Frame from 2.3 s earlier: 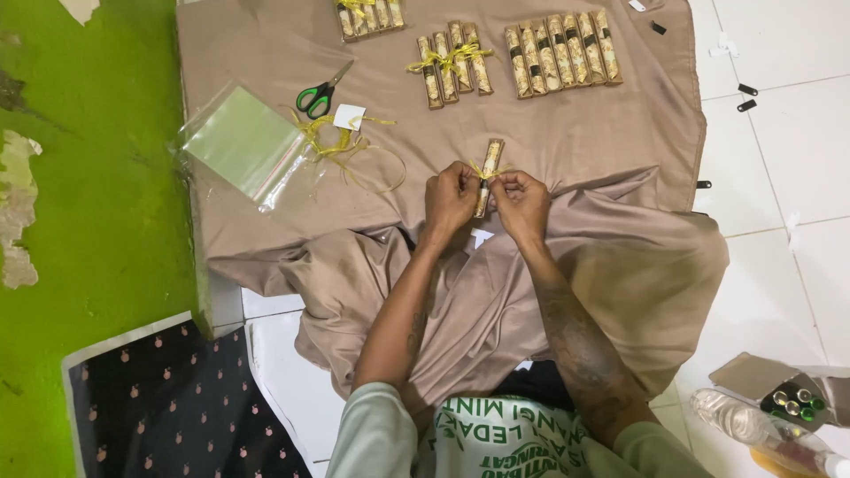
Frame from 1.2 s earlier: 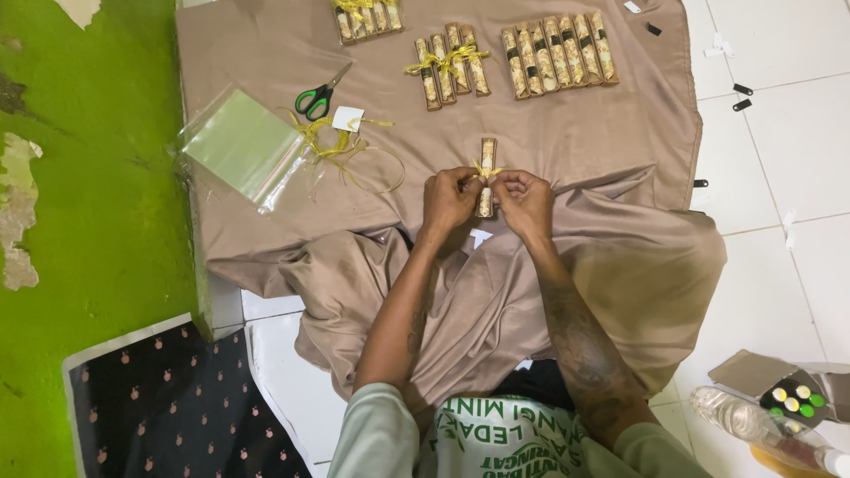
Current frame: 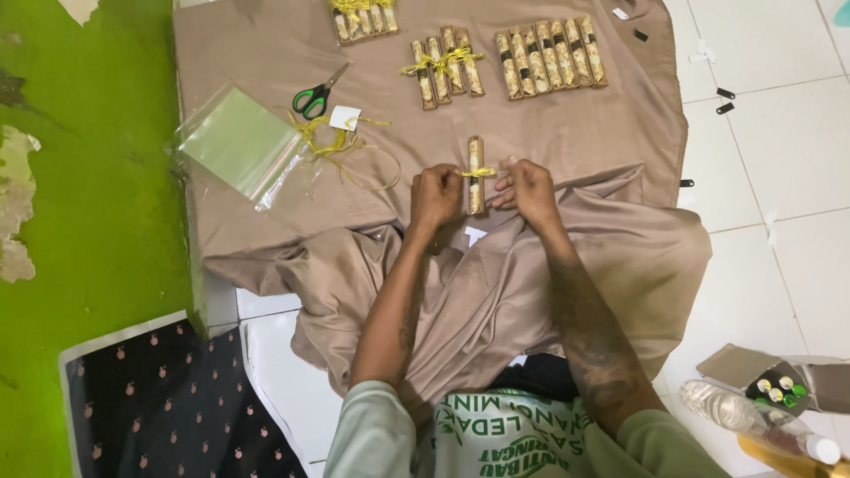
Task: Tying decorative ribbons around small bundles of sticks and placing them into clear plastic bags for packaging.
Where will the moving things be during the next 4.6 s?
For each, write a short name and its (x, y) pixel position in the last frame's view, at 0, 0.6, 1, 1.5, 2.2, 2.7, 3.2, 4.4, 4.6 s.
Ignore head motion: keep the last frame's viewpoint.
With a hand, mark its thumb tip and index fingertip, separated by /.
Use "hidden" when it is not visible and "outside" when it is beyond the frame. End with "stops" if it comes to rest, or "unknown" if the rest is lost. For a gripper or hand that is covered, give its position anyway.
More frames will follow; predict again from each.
clear plastic bag: hidden hidden hidden hidden hidden hidden hidden (298, 196) (422, 212)
brown satin cloth: (442, 206) (442, 206) (462, 215) (472, 219) (460, 226) (478, 214) (472, 190) stops
left hand: (457, 175)/(464, 178) (464, 224)/(461, 215) (464, 311)/(457, 305) (279, 347)/(284, 349) (226, 361)/(234, 368) (282, 310)/(260, 311) (222, 188)/(218, 192) (263, 202)/(252, 203) (399, 223)/(392, 197)
right hand: (512, 163)/(498, 167) (488, 196)/(493, 184) (512, 239)/(509, 229) (636, 268)/(657, 256) (778, 269)/(779, 275) (742, 247)/(751, 251) (679, 281)/(684, 281) (612, 247)/(618, 239) (550, 219)/(486, 218)

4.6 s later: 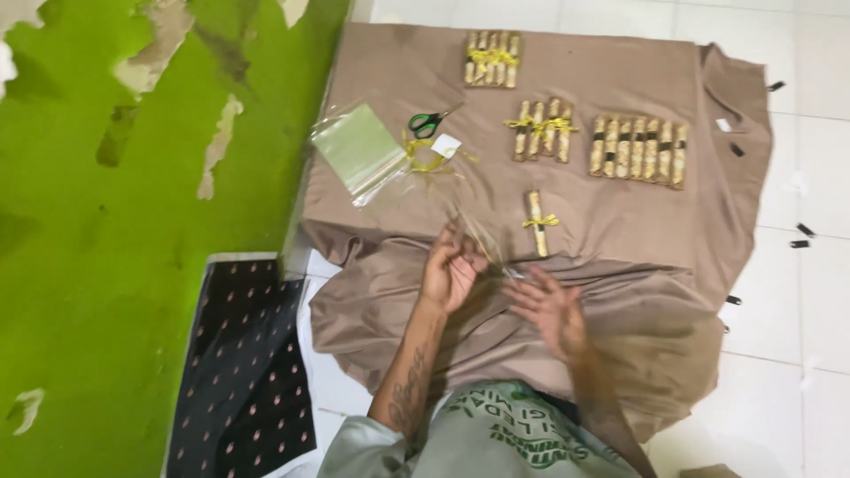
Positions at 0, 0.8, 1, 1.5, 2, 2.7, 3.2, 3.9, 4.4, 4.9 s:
ribbon-tied stick bundle: (538, 223) (538, 223) (538, 223) (538, 223) (538, 223) (565, 239) (598, 260) (577, 279) (583, 277) (570, 270)
clear plastic bag: (481, 243) (554, 274) (534, 288) (530, 285) (518, 292) (518, 231) (524, 218) (538, 219) (533, 217) (530, 219)
left hand: (460, 244)/(462, 223) (505, 265)/(503, 251) (491, 262)/(489, 258) (511, 285)/(502, 261) (498, 305)/(500, 297) (502, 232)/(499, 235) (507, 230)/(514, 235) (531, 246)/(534, 249) (535, 244)/(533, 251) (544, 244)/(551, 240)
right hand: (582, 288)/(530, 266) (583, 287)/(587, 279) (578, 289)/(583, 280) (520, 308)/(543, 285) (535, 297)/(545, 288) (565, 266)/(572, 252) (607, 295)/(614, 280) (594, 308)/(593, 297) (599, 308)/(597, 297) (576, 300)/(576, 291)

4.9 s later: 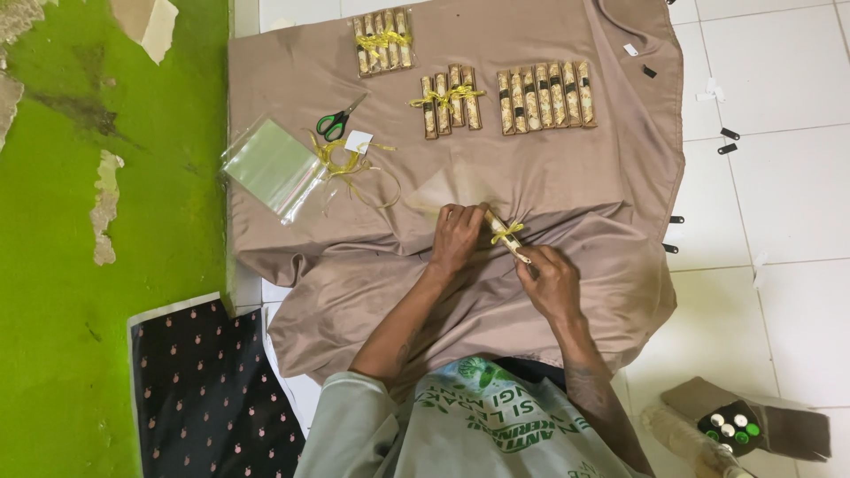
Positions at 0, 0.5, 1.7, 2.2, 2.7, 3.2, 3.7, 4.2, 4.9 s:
ribbon-tied stick bundle: (506, 235) (509, 222) (488, 178) (483, 177) stops
ribbon-tied stick bundle: (471, 98) (471, 98) (471, 98) (471, 98) (471, 98) (470, 99) (494, 112) (510, 267) (501, 233)
left hand: (479, 215)/(484, 210) (494, 227)/(491, 227) (469, 218)/(449, 191) (468, 218)/(449, 191) (469, 223)/(450, 193) (477, 229)/(444, 191) (477, 244)/(451, 190) (474, 229)/(460, 192) (474, 227)/(457, 189)
right hand: (521, 262)/(518, 253) (519, 250)/(521, 245) (489, 215)/(493, 201) (491, 210)/(505, 203) (491, 217)/(498, 197) (467, 134)/(478, 123) (490, 134)/(503, 133) (523, 305)/(528, 285) (508, 267)/(517, 250)

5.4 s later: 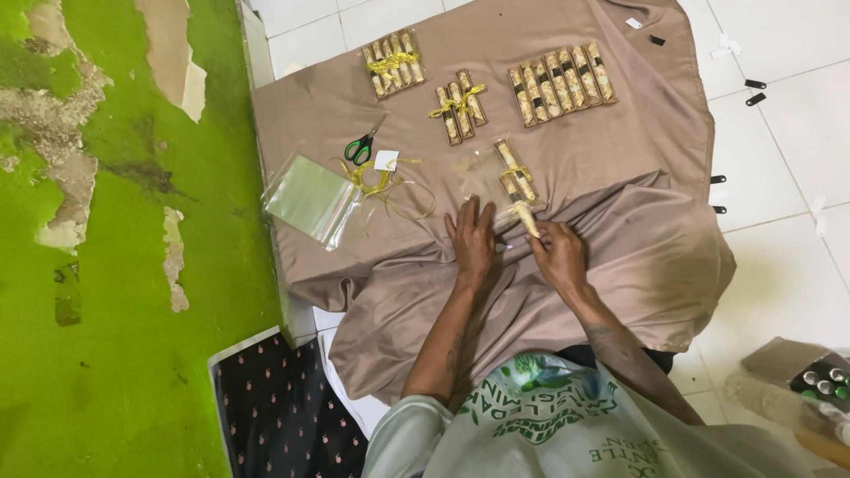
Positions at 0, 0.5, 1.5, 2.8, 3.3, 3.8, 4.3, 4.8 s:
ribbon-tied stick bundle: (521, 207) (504, 180) (498, 176) (500, 182) (510, 171) (519, 174) stops
ribbon-tied stick bundle: (471, 98) (471, 98) (471, 98) (471, 98) (471, 98) (471, 98) (498, 97) (573, 236)
left hand: (487, 226)/(492, 205) (486, 229)/(490, 206) (514, 229)/(492, 192) (504, 206)/(484, 180) (495, 212)/(466, 171) (505, 225)/(466, 180) (506, 228)/(465, 179) (514, 235)/(504, 197)
right hand: (533, 240)/(537, 225) (517, 209)/(532, 189) (500, 187)/(522, 175) (526, 210)/(525, 190) (533, 203)/(535, 185) (492, 142)/(488, 130) (504, 122)/(509, 111) (598, 275)/(597, 258)

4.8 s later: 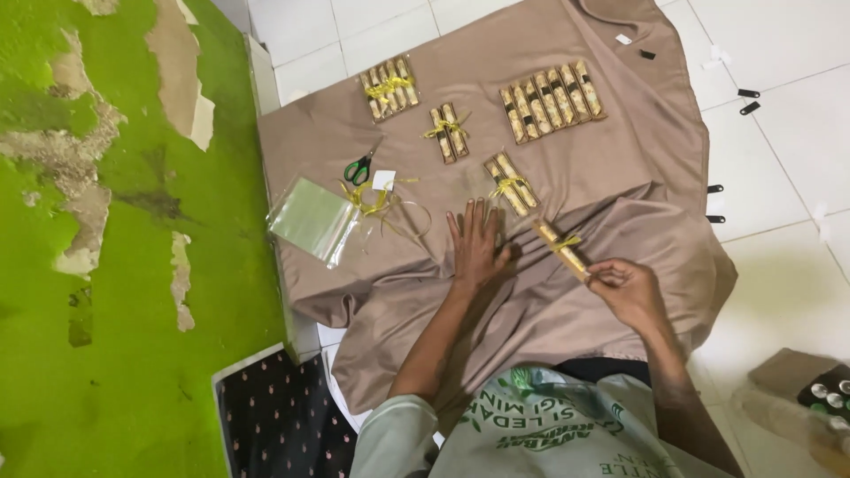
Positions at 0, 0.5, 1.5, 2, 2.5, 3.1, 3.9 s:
ribbon-tied stick bundle: (562, 250) (529, 244) (497, 205) (495, 203) (496, 195) stops
left hand: (508, 249)/(496, 212) (498, 237)/(497, 232) (502, 241)/(503, 238) (490, 224)/(474, 201) (499, 240)/(475, 211) (507, 259)/(481, 211) (506, 269)/(481, 214)
right hand: (589, 287)/(589, 270) (550, 273)/(552, 260) (519, 233)/(527, 230) (504, 218)/(530, 180) (510, 210)/(521, 180) (549, 220)/(545, 176) (474, 156)/(476, 139)

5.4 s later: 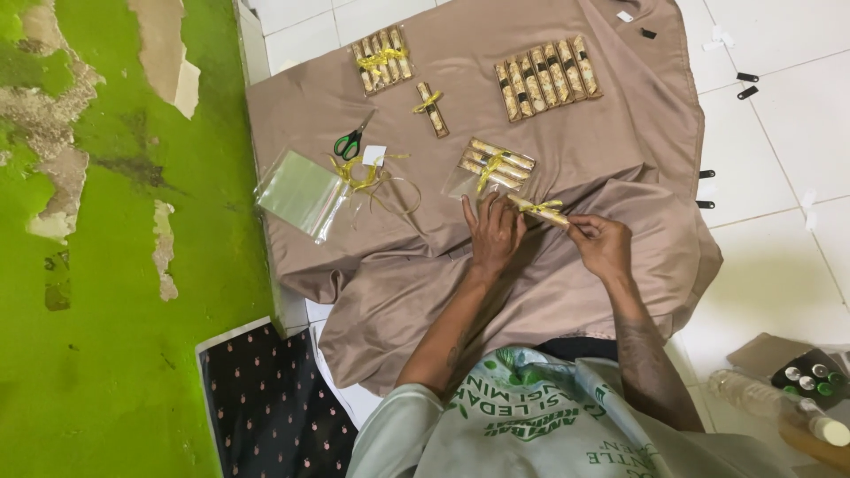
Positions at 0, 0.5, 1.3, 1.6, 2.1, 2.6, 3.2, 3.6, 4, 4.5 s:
ribbon-tied stick bundle: (539, 210) (511, 195) (480, 177) stops
ribbon-tied stick bundle: (432, 109) (432, 109) (432, 109) (432, 109) (430, 108) (550, 146) (552, 202) (536, 205) (540, 207) (521, 204)
left hand: (518, 215)/(514, 215) (489, 197)/(450, 178) (486, 204)/(456, 179) (486, 206)/(455, 180) (487, 211)/(441, 185) (490, 212)/(443, 181) (477, 192)/(438, 180) (479, 193)/(437, 180) (504, 200)/(494, 207) (509, 204)/(509, 208)
right hand: (569, 225)/(570, 215) (538, 215)/(540, 204) (516, 204)/(531, 163) (519, 197)/(523, 161) (432, 144)/(437, 127) (572, 161)/(580, 142) (586, 217)/(583, 203) (571, 218)/(569, 203) (574, 221)/(574, 206) (552, 221)/(549, 209)

